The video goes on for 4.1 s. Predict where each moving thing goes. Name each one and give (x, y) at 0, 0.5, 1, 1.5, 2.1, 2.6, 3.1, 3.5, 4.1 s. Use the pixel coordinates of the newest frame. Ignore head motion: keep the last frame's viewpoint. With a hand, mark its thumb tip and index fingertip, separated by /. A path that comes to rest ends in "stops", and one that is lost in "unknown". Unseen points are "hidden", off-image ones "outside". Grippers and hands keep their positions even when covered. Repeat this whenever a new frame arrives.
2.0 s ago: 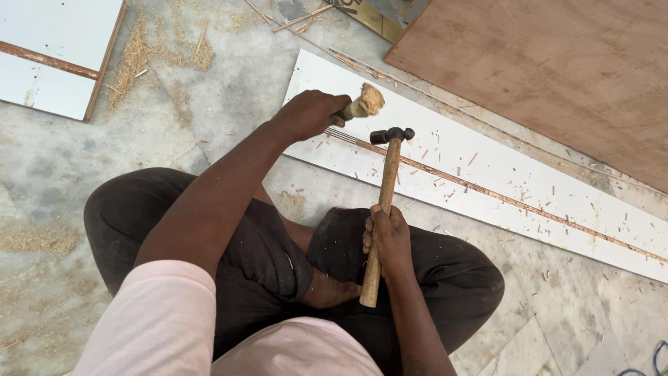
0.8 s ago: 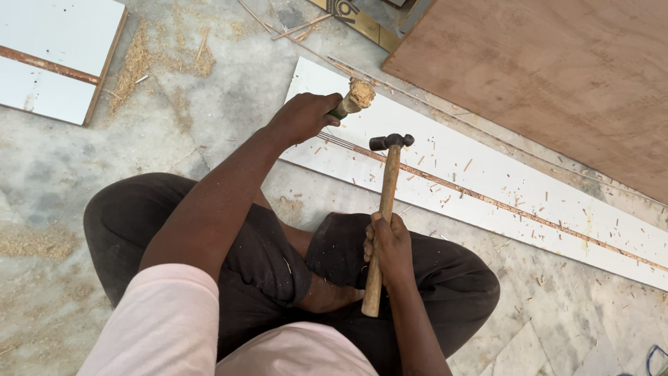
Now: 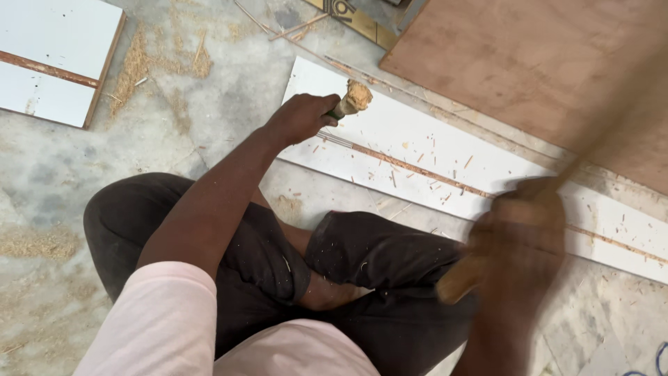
ball-peen hammer with wooden handle: (584, 157) (485, 143) (466, 166) (401, 209) (399, 199) (397, 197) stops
chisel with wooden handle and green band: (333, 114) (327, 120) (329, 118) (290, 96) (342, 110) (339, 115) (338, 118) (333, 110) (341, 119)
left hand: (335, 123)/(334, 112) (330, 122)/(329, 112) (327, 125)/(328, 116) (280, 101)/(292, 95) (343, 120)/(344, 108) (341, 126)/(344, 110) (339, 125)/(341, 114) (335, 118)/(335, 107) (341, 128)/(341, 117)
right hand: (488, 202)/(481, 193) (455, 196)/(448, 205) (423, 200)/(417, 207) (390, 209)/(386, 219) (391, 202)/(385, 214) stops

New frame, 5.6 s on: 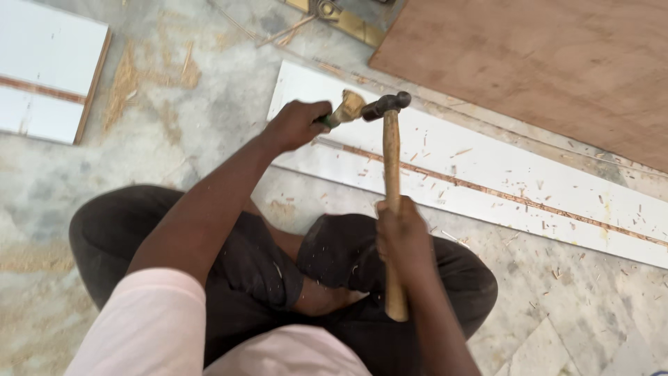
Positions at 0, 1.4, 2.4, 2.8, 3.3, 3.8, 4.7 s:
ball-peen hammer with wooden handle: (392, 186) (392, 204) (407, 180) (392, 180) (398, 200) (397, 204) (386, 187)
chisel with wooden handle and green band: (325, 121) (312, 71) (325, 117) (323, 120) (341, 130) (324, 111) (330, 121)
left hand: (328, 127)/(327, 115) (319, 91)/(318, 82) (323, 127)/(328, 117) (323, 129)/(328, 115) (330, 137)/(335, 133) (319, 123)/(321, 117) (325, 126)/(332, 119)
right hand: (382, 200)/(383, 207) (382, 209)/(379, 223) (387, 207)/(383, 216) (378, 201)/(376, 209) (385, 210)/(383, 220) (387, 211)/(382, 222) (377, 210)/(374, 213)

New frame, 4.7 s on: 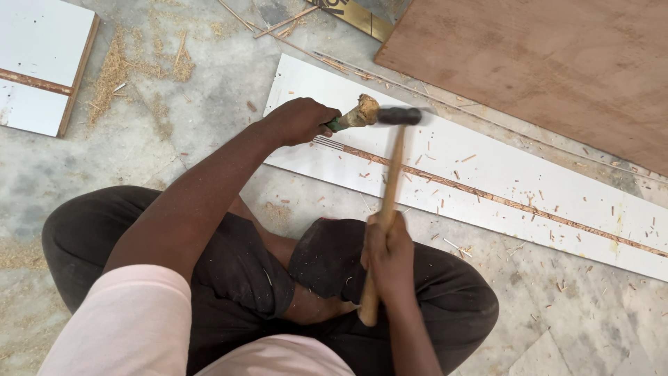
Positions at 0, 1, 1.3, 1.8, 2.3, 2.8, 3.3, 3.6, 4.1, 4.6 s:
ball-peen hammer with wooden handle: (389, 198) (397, 213) (401, 212) (396, 212) (395, 210) (396, 209) (393, 205) stops
chisel with wooden handle and green band: (334, 124) (273, 77) (307, 108) (249, 88) (322, 119) (322, 106) (337, 122) (343, 129) (335, 124) (339, 128)
left hand: (328, 129)/(336, 122) (282, 95)/(282, 88) (311, 122)/(314, 114) (255, 105)/(250, 97) (328, 128)/(328, 121) (325, 113)/(325, 109) (342, 132)/(335, 123) (349, 139)/(346, 135) (339, 132)/(334, 124) (340, 138)/(338, 127)
right hand: (378, 222)/(375, 225) (386, 217)/(380, 226) (389, 217)/(384, 226) (385, 217)/(381, 227) (387, 213)/(379, 221) (387, 212)/(380, 222) (382, 209)/(378, 219) stops

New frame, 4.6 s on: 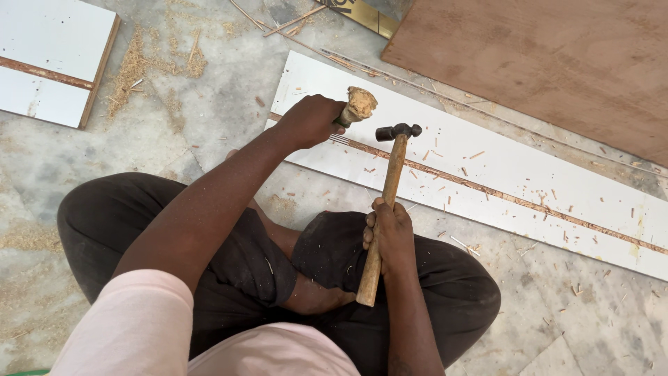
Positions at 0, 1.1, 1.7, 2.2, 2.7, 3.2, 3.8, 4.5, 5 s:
ball-peen hammer with wooden handle: (389, 194) (390, 185) outside (656, 204) (588, 174) (398, 190) (426, 249) (414, 263) (415, 258)
chisel with wooden handle and green band: (341, 121) (343, 117) (342, 115) (339, 123) (337, 121) (333, 121) (361, 159) (344, 155) (333, 109)
left hand: (343, 131)/(341, 120) (344, 127)/(343, 117) (342, 123)/(339, 114) (340, 128)/(337, 122) (336, 128)/(333, 121) (334, 131)/(331, 125) (380, 171)/(388, 163) (366, 174)/(370, 159) (351, 117)/(346, 103)
right hand: (379, 199)/(374, 209) (372, 206)/(375, 218) (575, 298)/(571, 264) (490, 226)/(479, 226) (446, 217)/(444, 217) (371, 215)/(378, 219) (413, 254)/(402, 262) (404, 261)/(393, 268) (403, 259)/(394, 269)

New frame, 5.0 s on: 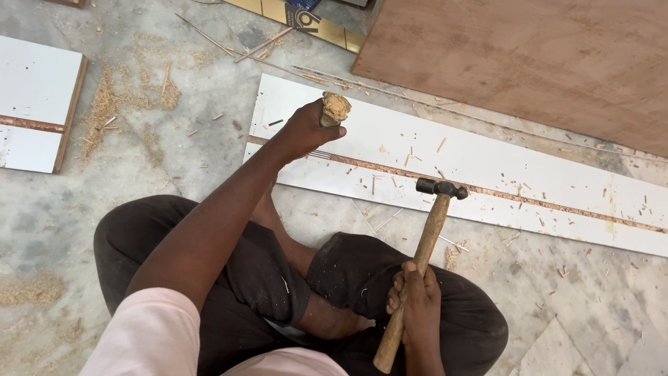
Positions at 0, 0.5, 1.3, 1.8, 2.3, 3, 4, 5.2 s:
ball-peen hammer with wooden handle: (421, 259) (421, 257) (411, 184) (373, 205) (396, 208) (427, 209) (432, 204) (404, 209)
chisel with wooden handle and green band: (325, 125) (325, 124) (326, 131) (321, 132) (325, 143) (324, 124) (334, 138) (328, 121)
left hand: (343, 131)/(336, 118) (345, 133)/(341, 121) (340, 143)/(339, 124) (338, 143)/(337, 123) (339, 154)/(339, 132) (338, 136)/(336, 112) (344, 149)/(343, 123) (351, 128)/(343, 116)
right hand: (410, 261)/(402, 272) (409, 260)/(402, 271) (382, 221)/(386, 224) (373, 223)/(378, 231) (382, 221)/(384, 234) (410, 222)/(401, 230) (401, 226)/(398, 228) (393, 214)/(387, 224)

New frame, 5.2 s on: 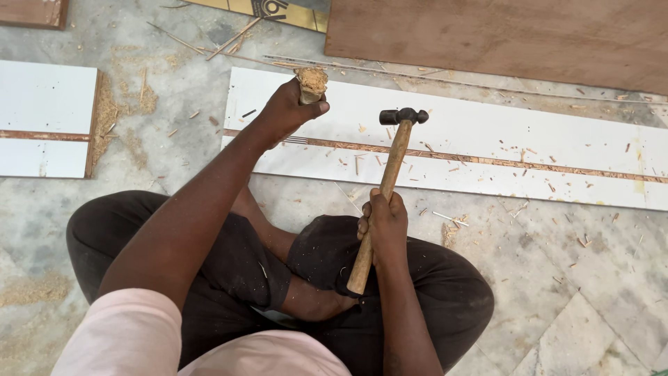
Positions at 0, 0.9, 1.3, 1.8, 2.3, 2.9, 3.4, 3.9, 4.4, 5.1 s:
ball-peen hammer with wooden handle: (387, 183) (379, 180) (372, 181) (377, 170) (424, 107) (544, 72) (486, 109) (412, 148) (394, 192) (381, 188)
chisel with wooden handle and green band: (304, 102) (308, 111) (315, 119) (307, 110) (307, 106) (303, 111) (306, 114) (310, 118) (318, 133) (311, 110)
left hand: (327, 106)/(320, 96) (330, 119)/(325, 106) (335, 130)/(332, 110) (326, 121)/(324, 103) (323, 117)/(321, 104) (319, 125)/(320, 109) (320, 126)/(319, 112) (324, 132)/(325, 115) (334, 151)/(340, 145) (329, 121)/(320, 105)
right hand: (376, 189)/(372, 200) (367, 189)/(365, 200) (361, 191)/(360, 202) (360, 197)/(363, 206) (401, 170)/(404, 174) (438, 179)/(438, 180) (409, 181)/(410, 186) (369, 189)/(373, 191) (384, 196)/(381, 205) (371, 193)/(370, 204)

